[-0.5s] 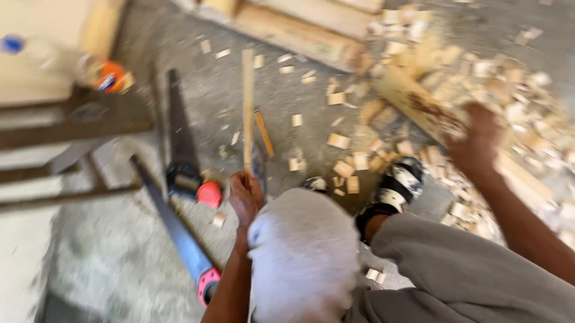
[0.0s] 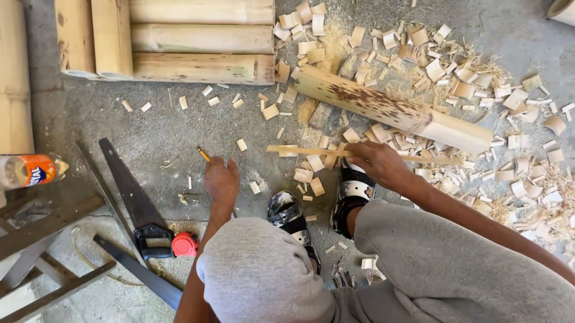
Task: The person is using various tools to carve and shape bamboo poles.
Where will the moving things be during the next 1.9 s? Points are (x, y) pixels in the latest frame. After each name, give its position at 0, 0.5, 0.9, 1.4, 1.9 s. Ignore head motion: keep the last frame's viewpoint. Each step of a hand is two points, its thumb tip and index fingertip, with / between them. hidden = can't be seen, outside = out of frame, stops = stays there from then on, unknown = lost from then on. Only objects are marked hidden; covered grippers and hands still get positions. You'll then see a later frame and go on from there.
thin flat bamboo strip: (364, 155) (392, 96) (394, 98) (395, 103) (392, 105)
orange pencil: (208, 160) (206, 160) (208, 161) (174, 131) (206, 100)
left hand: (235, 158)/(224, 161) (228, 164)/(221, 163) (218, 163)/(209, 167) (183, 134)/(180, 134) (235, 102)/(234, 101)
right hand: (348, 161)/(346, 153) (385, 107)/(387, 99) (387, 104)/(388, 95) (382, 109)/(386, 99) (379, 109)/(384, 101)

